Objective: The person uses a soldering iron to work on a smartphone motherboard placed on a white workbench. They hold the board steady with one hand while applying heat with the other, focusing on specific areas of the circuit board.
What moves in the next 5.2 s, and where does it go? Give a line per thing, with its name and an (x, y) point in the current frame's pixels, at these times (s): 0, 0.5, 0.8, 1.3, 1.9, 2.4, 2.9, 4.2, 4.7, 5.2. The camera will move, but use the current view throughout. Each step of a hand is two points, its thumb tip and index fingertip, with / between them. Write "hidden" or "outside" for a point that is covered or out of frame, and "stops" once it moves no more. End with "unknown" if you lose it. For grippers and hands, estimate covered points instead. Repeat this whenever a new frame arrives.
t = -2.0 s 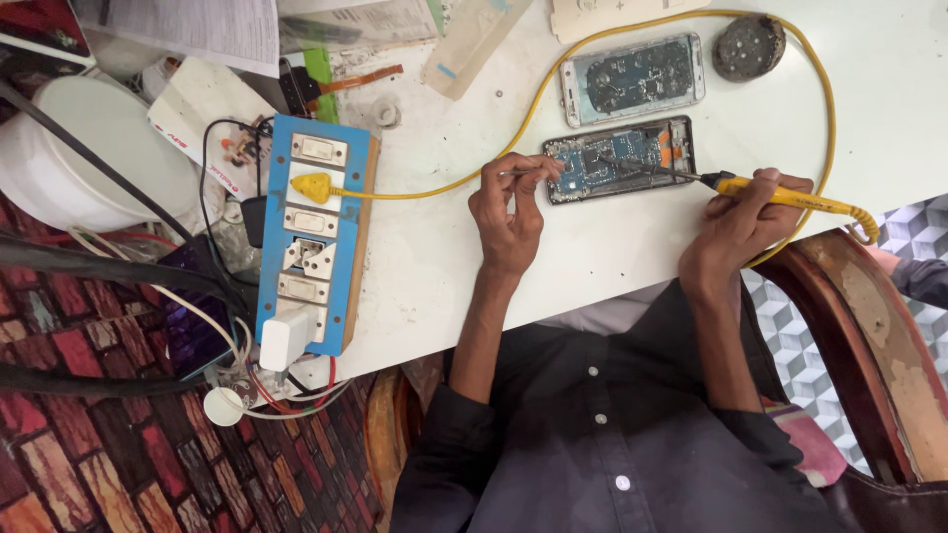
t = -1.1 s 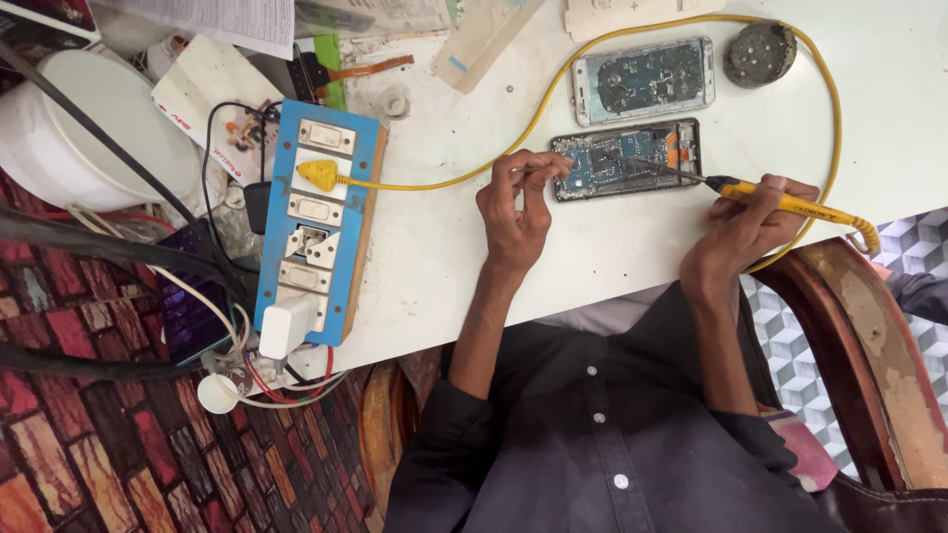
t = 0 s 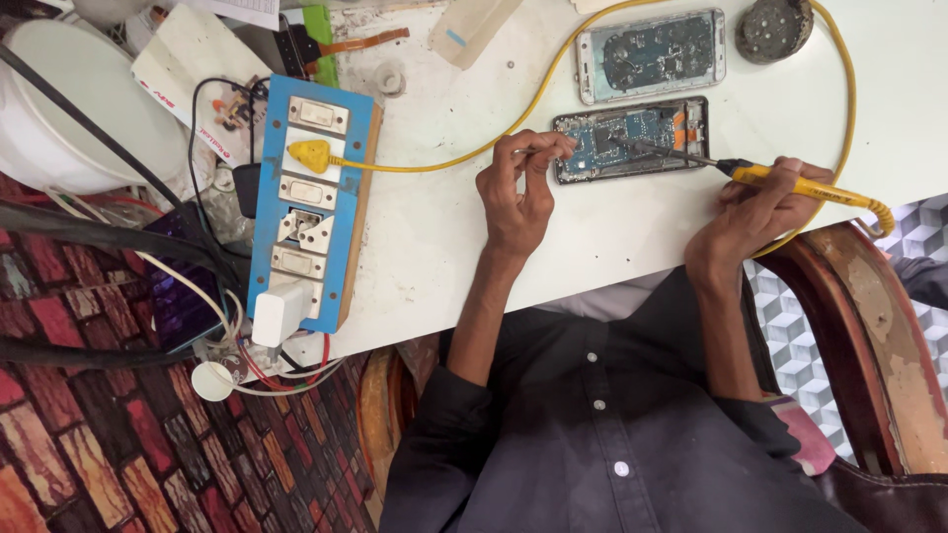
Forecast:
thin metal tweezers: (530, 151) (526, 147) (522, 142) (523, 152) (513, 150) (513, 148) (511, 144) (496, 143) stops
left hand: (548, 144)/(545, 140) (545, 141)/(539, 139) (538, 138)/(536, 134) (538, 143)/(535, 139) (529, 141)/(523, 138) (526, 144)/(523, 137) (524, 140)/(519, 137) stops
right hand: (799, 163)/(782, 168) (799, 158)/(772, 171) (797, 153)/(770, 168) (785, 157)/(774, 162) (780, 163)/(763, 165) (781, 160)/(759, 167) (783, 155)/(756, 166) (780, 159)/(755, 167) (779, 156)/(754, 166) (781, 166)/(754, 173)

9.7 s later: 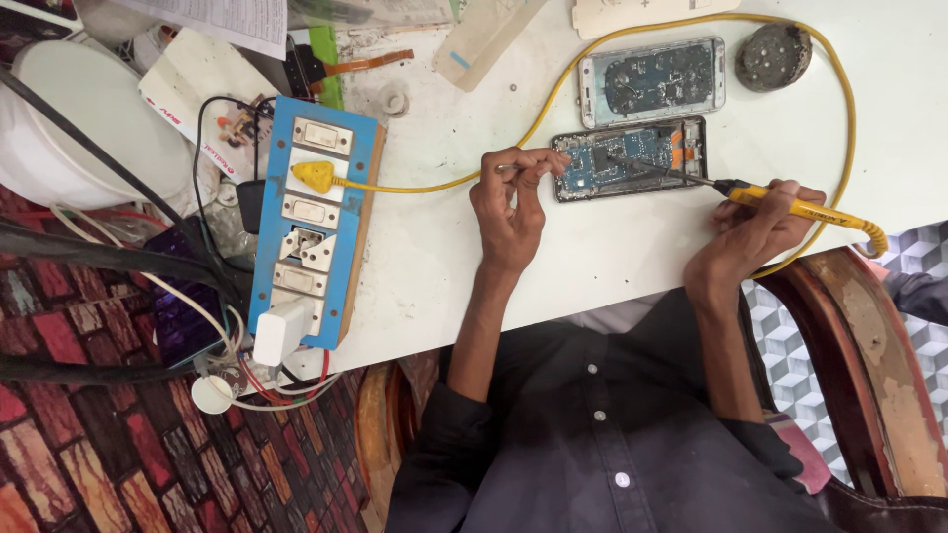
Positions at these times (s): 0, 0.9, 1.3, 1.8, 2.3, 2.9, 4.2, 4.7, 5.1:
left hand: (539, 160)/(531, 161) (533, 160)/(525, 161) (535, 158)/(526, 159) (533, 158)/(526, 162) stops
right hand: (798, 186)/(770, 195) (789, 184)/(766, 192) stops

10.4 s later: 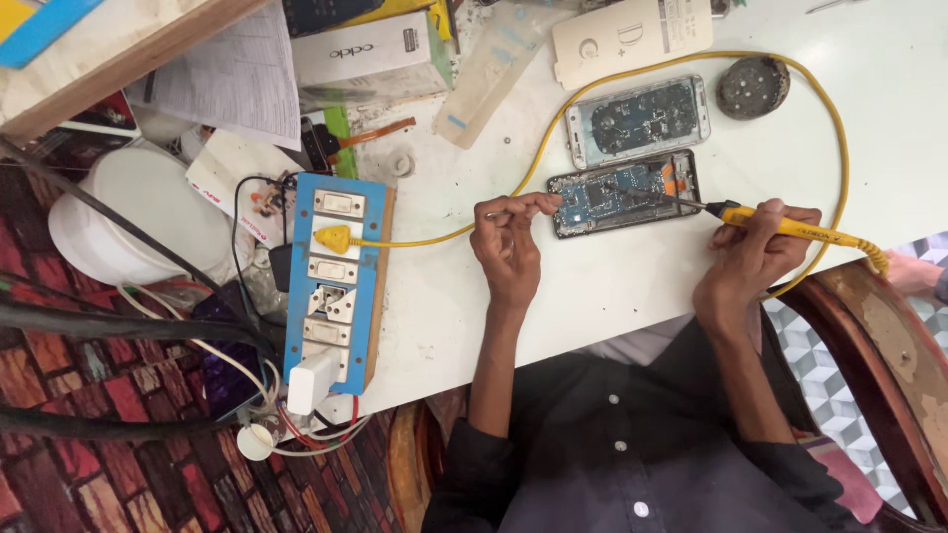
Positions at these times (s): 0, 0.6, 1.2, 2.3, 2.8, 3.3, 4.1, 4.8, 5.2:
yellow soldering iron: (741, 216) (723, 211) (729, 206) (726, 204) (732, 204) (728, 207) (728, 212) (734, 214) (739, 213)
thin metal tweezers: (508, 213) (488, 211) (492, 202) (505, 205) (509, 200) (499, 205) stops
left hand: (527, 206)/(522, 207) (497, 199)/(494, 204) (499, 197)/(493, 199) (515, 201)/(511, 201) (523, 195)/(523, 193) (509, 201)/(503, 203) (506, 204)/(502, 204) (515, 203)/(511, 206) (520, 203)/(516, 200)
right hand: (778, 202)/(762, 214) (736, 193)/(728, 202) (761, 191)/(748, 201) (748, 187)/(737, 201) (755, 187)/(746, 199) (753, 193)/(747, 205) (759, 196)/(749, 207) (767, 197)/(755, 208) (773, 197)/(757, 209)

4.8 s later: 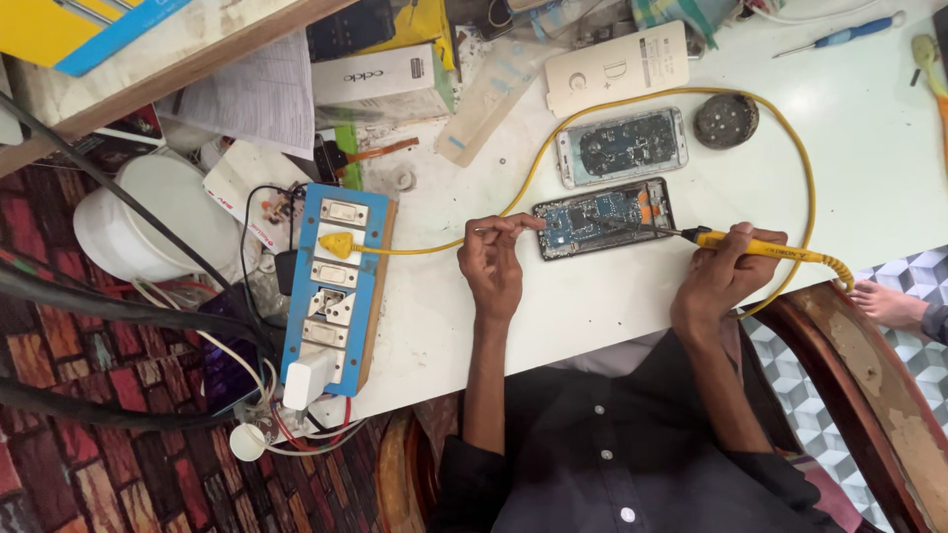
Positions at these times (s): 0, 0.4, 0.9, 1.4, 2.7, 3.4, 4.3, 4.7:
right hand: (747, 224)/(736, 235) (752, 225)/(738, 235) (751, 220)/(736, 231) (753, 222)/(740, 233) (766, 222)/(749, 234) stops

